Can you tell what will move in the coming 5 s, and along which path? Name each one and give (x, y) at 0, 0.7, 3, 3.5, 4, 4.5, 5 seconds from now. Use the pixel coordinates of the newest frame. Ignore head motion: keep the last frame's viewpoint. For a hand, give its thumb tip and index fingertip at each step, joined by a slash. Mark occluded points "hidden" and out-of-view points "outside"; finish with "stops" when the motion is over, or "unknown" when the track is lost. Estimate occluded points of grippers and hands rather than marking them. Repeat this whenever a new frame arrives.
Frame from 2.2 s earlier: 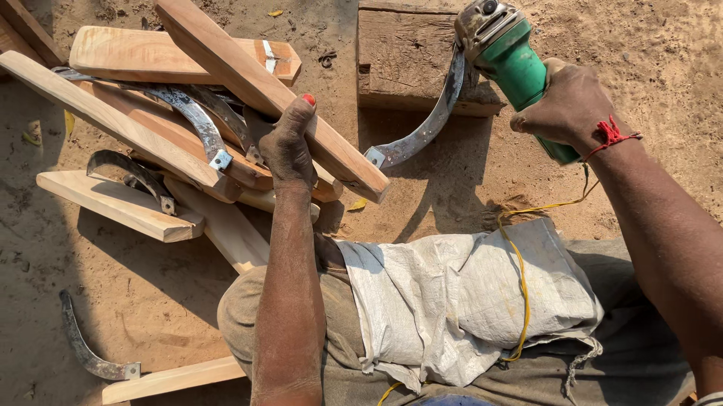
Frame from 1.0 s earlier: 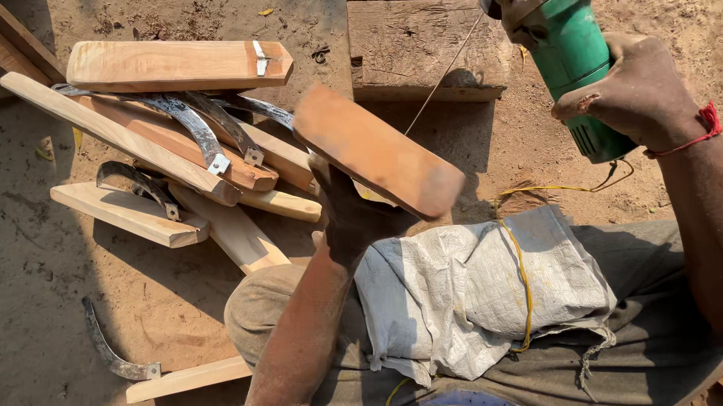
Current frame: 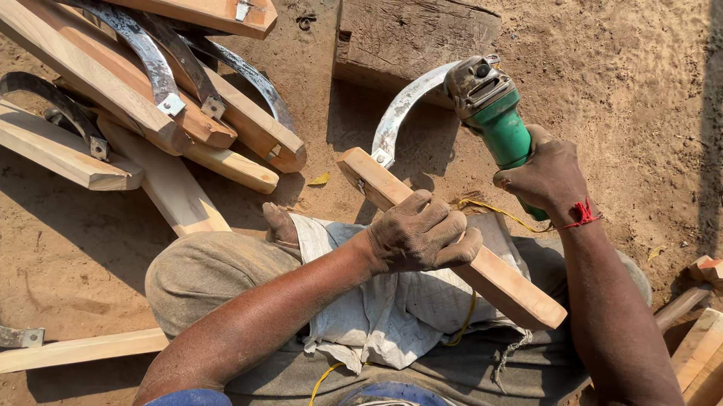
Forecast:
green angle grinder: (499, 126) (590, 103) hidden hidden hidden (642, 77) (632, 83)
curved blade on reddish wooden base: (452, 239) (457, 128) outside stops
curved blade on pale wooden base: (81, 350) (81, 350) (81, 350) (67, 354) (65, 368) (268, 337) (376, 210)
left hand: (462, 243)/(470, 236) (451, 167)/(391, 95) (67, 370)/(82, 375) (121, 319)/(119, 306) (65, 342)/(84, 294) (224, 309)/(273, 216) (383, 204)/(356, 186)
right hand: (500, 180)/(514, 141) (557, 138)/(566, 124) unknown

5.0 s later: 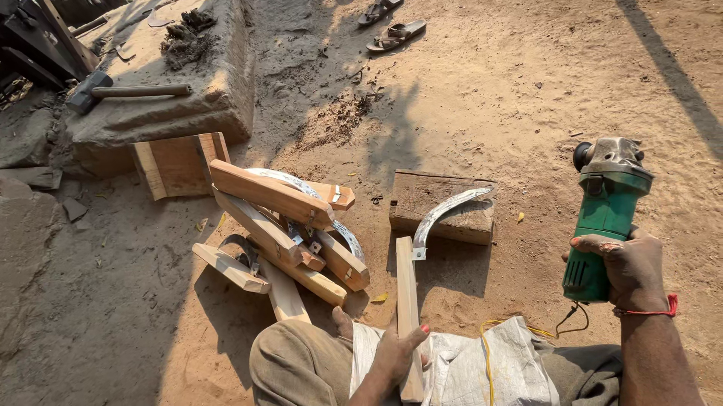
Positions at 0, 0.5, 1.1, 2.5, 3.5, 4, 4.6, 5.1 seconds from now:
green angle grinder: (604, 217) (571, 223) (586, 225) (560, 242) (551, 244) (545, 243) (537, 250) (509, 248)
curved blade on pale wooden base: (408, 318) (406, 324) (410, 326) (431, 315) (430, 354) (457, 364) (456, 359) (434, 340)
left hand: (425, 326)/(408, 316) (394, 301)/(402, 319) (417, 307)/(414, 313) (438, 305)/(434, 311) (440, 316)/(443, 332) (461, 332)/(457, 342) (456, 326)/(465, 338) (443, 320)/(450, 330)
right hand: (578, 242)/(588, 228) (554, 251)/(562, 241) (562, 252)/(573, 239) (547, 273)/(567, 257) (545, 281)/(561, 240) (537, 280)/(552, 240) (536, 282)/(547, 244) (510, 287)/(512, 245)

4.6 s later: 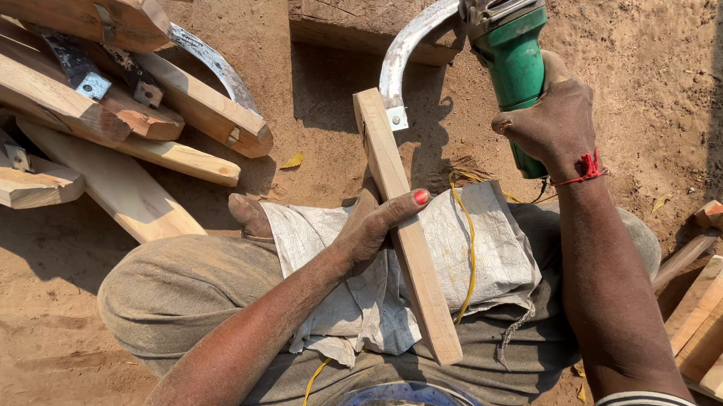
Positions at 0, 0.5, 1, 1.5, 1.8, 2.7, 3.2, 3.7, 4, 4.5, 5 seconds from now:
green angle grinder: (514, 70) (483, 70) (452, 100) (459, 101) (452, 106) (445, 91) (460, 61) (522, 22) (456, 65) (511, 51) (518, 60)
curved blade on pale wooden base: (408, 227) (374, 202) (352, 192) (345, 187) (344, 186) (365, 182) (367, 181) (372, 180) (370, 182) (395, 211) (408, 222)
left hand: (422, 201)/(408, 192) (391, 184)/(389, 183) (369, 173)/(369, 169) (358, 170)/(364, 170) (361, 171)/(364, 171) (390, 181)/(351, 157) (393, 179)/(354, 152) (395, 171)/(359, 145) (395, 172)/(360, 147) (419, 194)/(376, 184) (436, 205)/(388, 202)
right hand: (504, 118)/(528, 61) (476, 129)/(485, 63) (464, 146)/(465, 80) (465, 154)/(466, 86) (465, 156)/(464, 90) (459, 138)/(465, 70) (461, 125)/(473, 59) (497, 80)/(527, 24) (469, 124)/(482, 66) (498, 109)/(521, 58) (509, 113)/(528, 63)

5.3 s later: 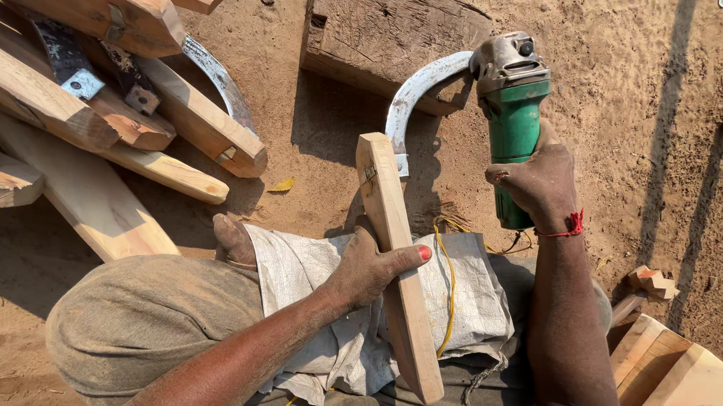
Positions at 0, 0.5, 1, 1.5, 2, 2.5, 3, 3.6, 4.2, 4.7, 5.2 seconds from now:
green angle grinder: (513, 124) (505, 118) (501, 120) (452, 147) (443, 157) (455, 125) (439, 143) (460, 119) (459, 126) (444, 129) (480, 121)
curved blade on pale wooden base: (399, 267) (399, 268) (398, 266) (368, 251) (344, 237) (346, 229) (354, 233) (350, 233) (351, 232) (354, 235) (371, 242)
left hand: (423, 256)/(386, 245) (420, 258)/(400, 248) (412, 249)/(397, 233) (390, 228)/(384, 234) (364, 211)/(364, 215) (369, 223)/(333, 196) (383, 236)/(338, 201) (375, 235)/(333, 205) (376, 233)/(337, 205) (380, 232)/(343, 204) (399, 229)/(360, 214)
right hand: (494, 166)/(514, 129) (490, 164)/(514, 127) (475, 174)/(498, 132) (453, 193)/(462, 137) (450, 205)/(452, 148) (454, 182)/(480, 105) (446, 188)/(466, 123) (451, 167)/(478, 115) (452, 175)/(477, 127) (449, 181)/(472, 131) (472, 167)/(498, 123)

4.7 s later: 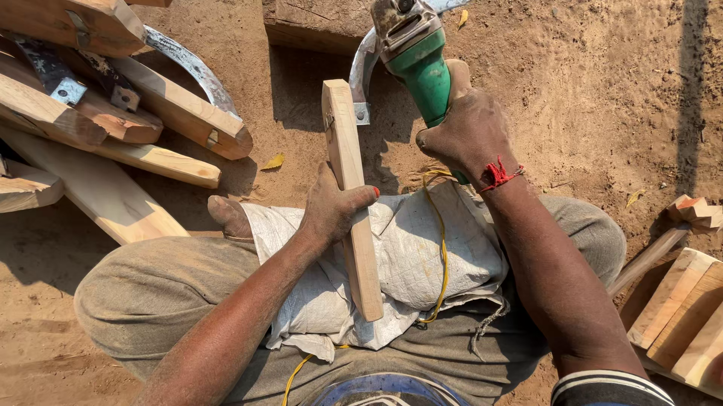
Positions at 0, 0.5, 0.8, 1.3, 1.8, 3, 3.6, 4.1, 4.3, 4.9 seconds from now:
green angle grinder: (425, 77) (461, 61) (478, 69) (483, 66) (437, 95) (423, 80) (444, 60) (447, 39) (542, 45) (545, 25)
curved blade on pale wooden base: (351, 201) (368, 204) (375, 206) (374, 202) (351, 198) (345, 209) (355, 215) (348, 218) (320, 212) (199, 130)
left hand: (374, 193)/(339, 172) (387, 185)/(357, 180) (393, 186)/(360, 180) (389, 183)/(363, 181) (365, 178)/(368, 185) (352, 173)/(355, 184) (363, 179)/(365, 192) (355, 177)/(361, 196) (298, 141)/(360, 164) (82, 132)/(95, 112)
right hand: (439, 131)/(455, 73) (461, 112)/(482, 60) (466, 110)/(489, 61) (466, 110)/(492, 59) (444, 147)/(443, 84) (425, 137)/(433, 74) (438, 118)/(462, 67) (446, 102)/(465, 79) (504, 77)/(529, 44) (509, 72)/(526, 30)

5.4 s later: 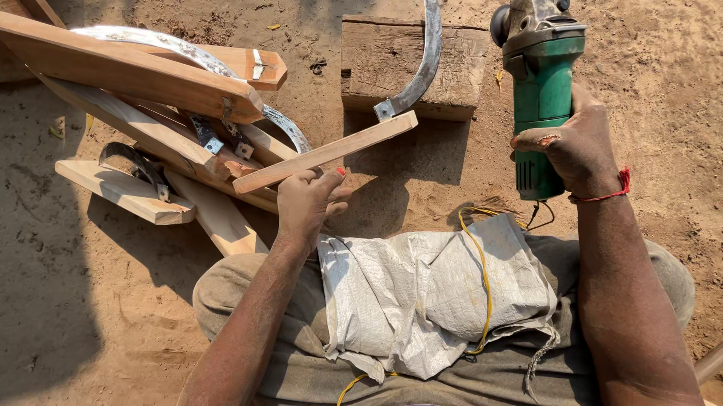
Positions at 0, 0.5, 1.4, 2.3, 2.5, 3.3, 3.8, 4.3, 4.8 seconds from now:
green angle grinder: (542, 92) (527, 106) (515, 95) (504, 104) (491, 106) (508, 107) (510, 107) (515, 95) (503, 104)
curved blade on pale wooden base: (325, 152) (334, 151) (352, 142) stops
left hand: (335, 170)/(335, 176) (345, 149)/(332, 145) (363, 142)/(360, 135) (355, 145)/(354, 139) (354, 143)/(352, 139) (495, 137)/(485, 156) (526, 108)/(521, 129) (544, 89)/(540, 104) (531, 96)/(532, 101)
right hand: (518, 139)/(535, 100) (511, 153)/(526, 111) (520, 145)/(525, 86) (505, 152)/(518, 104) (505, 145)/(511, 98) (500, 150)/(524, 116) (517, 172)/(529, 94) (526, 159)/(531, 83) (536, 165)/(520, 86)

